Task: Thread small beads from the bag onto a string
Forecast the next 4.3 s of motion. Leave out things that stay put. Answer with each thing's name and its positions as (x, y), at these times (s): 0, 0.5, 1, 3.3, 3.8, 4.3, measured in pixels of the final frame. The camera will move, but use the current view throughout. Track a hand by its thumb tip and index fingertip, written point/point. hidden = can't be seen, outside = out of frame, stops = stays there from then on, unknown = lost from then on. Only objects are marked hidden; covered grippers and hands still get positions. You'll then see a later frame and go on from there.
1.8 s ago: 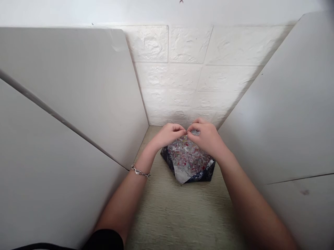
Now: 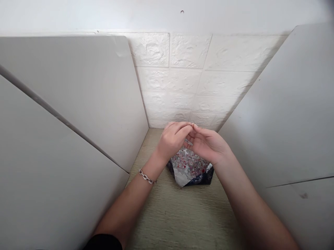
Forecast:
thin string with small beads: (189, 142) (190, 126) (187, 146) (192, 127) (186, 134) (185, 133)
left hand: (188, 132)/(194, 130) (191, 124)/(190, 125) (187, 147)/(189, 146) (196, 117)/(194, 121) (188, 125)/(186, 129) (188, 124)/(185, 128)
right hand: (192, 126)/(189, 128) (192, 127)/(189, 129) (186, 148)/(185, 151) unknown

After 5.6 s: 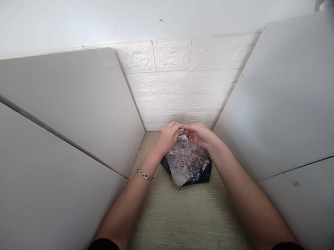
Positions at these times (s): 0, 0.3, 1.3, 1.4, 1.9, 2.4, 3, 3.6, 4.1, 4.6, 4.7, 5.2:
left hand: (182, 129)/(185, 130) (184, 132)/(183, 126) (183, 130)/(181, 134) (183, 130)/(181, 135) (180, 132)/(179, 136) (180, 132)/(180, 136) (181, 133)/(184, 133) (185, 133)/(184, 133) (183, 128)/(183, 129) (183, 127)/(180, 128) (183, 127)/(181, 129) (181, 129)/(184, 129)
right hand: (183, 127)/(184, 129) (183, 126)/(185, 130) (185, 131)/(184, 135) (185, 132)/(184, 135) (185, 130)/(184, 132) (184, 132)/(185, 136) (186, 132)/(185, 136) (184, 129)/(185, 133) (183, 127)/(182, 129) (184, 128)/(182, 130) stops

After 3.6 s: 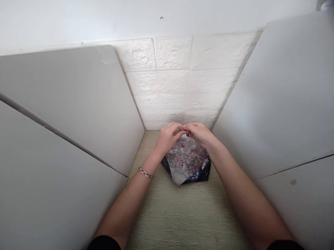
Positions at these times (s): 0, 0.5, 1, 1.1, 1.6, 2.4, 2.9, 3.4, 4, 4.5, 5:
left hand: (185, 132)/(184, 132) (183, 127)/(182, 128) (182, 126)/(179, 128) (182, 126)/(180, 128) (181, 129)/(184, 128) (179, 127)/(182, 129) (180, 125)/(181, 129) stops
right hand: (183, 128)/(185, 132) (183, 126)/(182, 128) (184, 127)/(182, 129) (184, 128)/(181, 129) (185, 128)/(181, 131) (185, 126)/(181, 128) (184, 126)/(181, 128) (184, 127)/(182, 128) (183, 126)/(182, 130) (183, 126)/(181, 125) (184, 126)/(180, 127)

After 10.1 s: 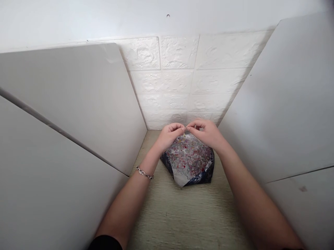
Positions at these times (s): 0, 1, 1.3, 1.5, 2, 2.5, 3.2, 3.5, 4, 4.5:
right hand: (190, 129)/(187, 131) (189, 128)/(184, 129) (188, 127)/(185, 129) (188, 129)/(186, 130) (187, 128)/(188, 130) (189, 125)/(190, 127) (194, 119)/(188, 120) (190, 129)/(185, 126) (187, 131)/(185, 134) (186, 130)/(182, 130)

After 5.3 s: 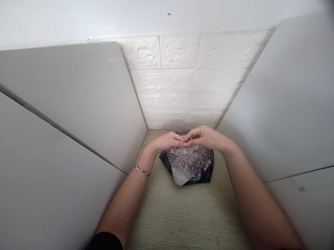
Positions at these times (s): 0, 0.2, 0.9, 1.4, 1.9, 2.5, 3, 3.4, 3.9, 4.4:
thin string with small beads: (182, 147) (183, 146) (181, 137) (183, 137) (184, 137) (183, 130) (181, 132) (183, 131) stops
left hand: (189, 146)/(187, 149) (189, 142)/(187, 147) (184, 131)/(182, 137) (182, 136)/(177, 141) (183, 135)/(183, 141) (187, 129)/(187, 128) (187, 128)/(189, 127) (185, 126)/(185, 126) stops
right hand: (187, 145)/(183, 144) (188, 141)/(186, 142) (191, 129)/(188, 127) (187, 134)/(189, 139) (188, 133)/(188, 137) (187, 125)/(187, 127) (186, 124)/(186, 127) (186, 125)/(186, 126) (185, 125)/(184, 127) (185, 126)/(183, 128)

